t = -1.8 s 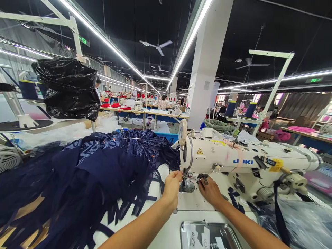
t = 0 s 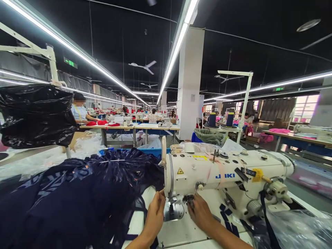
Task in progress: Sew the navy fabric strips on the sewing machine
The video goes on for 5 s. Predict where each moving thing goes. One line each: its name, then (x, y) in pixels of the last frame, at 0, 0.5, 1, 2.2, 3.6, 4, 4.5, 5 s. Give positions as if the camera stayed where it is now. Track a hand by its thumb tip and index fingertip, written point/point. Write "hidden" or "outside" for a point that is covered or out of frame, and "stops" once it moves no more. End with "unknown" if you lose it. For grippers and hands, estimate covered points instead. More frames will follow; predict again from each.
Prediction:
left hand: (169, 197)/(164, 205) (169, 229)/(171, 239) (171, 246)/outside outside/(183, 224) (170, 209)/(173, 209) (169, 207)/(173, 206) (171, 207)/(173, 207) outside
right hand: (191, 202)/(186, 201) (191, 204)/(189, 206) (188, 209)/(189, 212) (173, 239)/(178, 246) (176, 209)/(174, 214) (178, 207)/(172, 208) (177, 202)/(173, 207) (181, 218)/(182, 223)

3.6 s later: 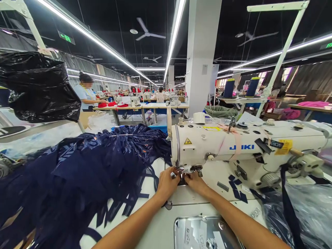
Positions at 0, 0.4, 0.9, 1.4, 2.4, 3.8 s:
left hand: (175, 176)/(178, 177) (175, 175)/(179, 174) (177, 175)/(179, 175) (192, 218)/(196, 216) (185, 191)/(185, 198) (174, 184)/(179, 188)
right hand: (182, 176)/(180, 180) (184, 175)/(178, 175) (183, 171)/(179, 175) (186, 184)/(187, 187) (225, 187)/(225, 187) (215, 189)/(221, 197)

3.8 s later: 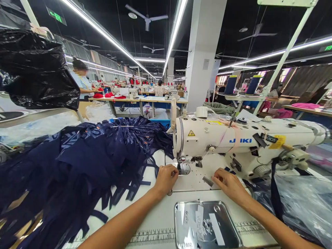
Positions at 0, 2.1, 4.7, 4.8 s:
left hand: (174, 174)/(178, 177) (176, 168)/(180, 171) stops
right hand: (212, 178)/(216, 185) (185, 167)/(182, 170) (182, 167)/(183, 172) (182, 168)/(182, 173)

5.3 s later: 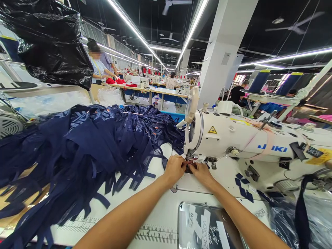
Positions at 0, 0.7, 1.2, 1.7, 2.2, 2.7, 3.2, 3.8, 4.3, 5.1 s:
tied bundle of navy fabric pieces: (100, 145) (100, 145) (100, 145) (100, 145) (100, 145) (100, 145) (100, 145) (100, 145) (100, 145) (93, 142)
navy fabric strap: (164, 163) (164, 163) (164, 163) (164, 163) (164, 163) (164, 163) (164, 163) (164, 163) (164, 163) (169, 178)
left hand: (183, 164)/(186, 167) (182, 165)/(187, 164) (183, 166)/(184, 170) (176, 159)/(178, 161) (174, 162)/(179, 165) (171, 161)/(178, 164) (171, 161)/(177, 163) (172, 160)/(176, 163) (167, 160)/(170, 161) (161, 174)/(157, 181)
right hand: (189, 165)/(187, 169) (191, 165)/(190, 166) (195, 170)/(193, 174) (205, 163)/(201, 164) (208, 163)/(205, 165) (208, 163)/(207, 168) unknown

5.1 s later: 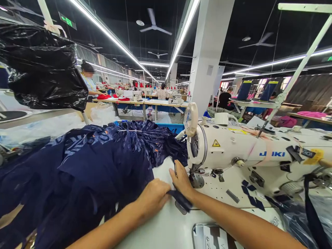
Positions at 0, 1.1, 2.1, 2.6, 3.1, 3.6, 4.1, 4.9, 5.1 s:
tied bundle of navy fabric pieces: (93, 169) (102, 183) stops
navy fabric strap: (179, 199) (196, 183) (197, 191) (197, 190) (196, 186) (196, 192) (196, 193) stops
left hand: (169, 194)/(166, 204) (194, 196)/(199, 200) (195, 211)/(198, 208) (195, 213)/(199, 207) (196, 212)/(199, 207) (196, 214)/(198, 207) (194, 211)/(199, 204) (192, 202)/(195, 189) (195, 205)/(197, 187)
right hand: (169, 170)/(172, 161) (215, 174)/(213, 176) (199, 187)/(200, 191) (199, 185)/(200, 190) (203, 189)/(197, 190) (204, 190)/(197, 191) (204, 193)/(196, 190) (204, 192)/(197, 190) (204, 190)/(196, 187)

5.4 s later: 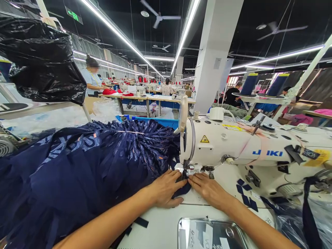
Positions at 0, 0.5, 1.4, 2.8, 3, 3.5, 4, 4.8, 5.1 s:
navy fabric strap: (184, 187) (185, 185) (185, 183) (187, 178) (188, 178) (188, 179) (187, 179) stops
left hand: (182, 201)/(187, 183) (180, 195)/(185, 182) (184, 193)/(187, 182) (182, 184)/(184, 185) (181, 185)/(187, 184) (185, 181)/(183, 186) (181, 188)/(185, 187) (173, 188)/(186, 184) (172, 188)/(186, 184)

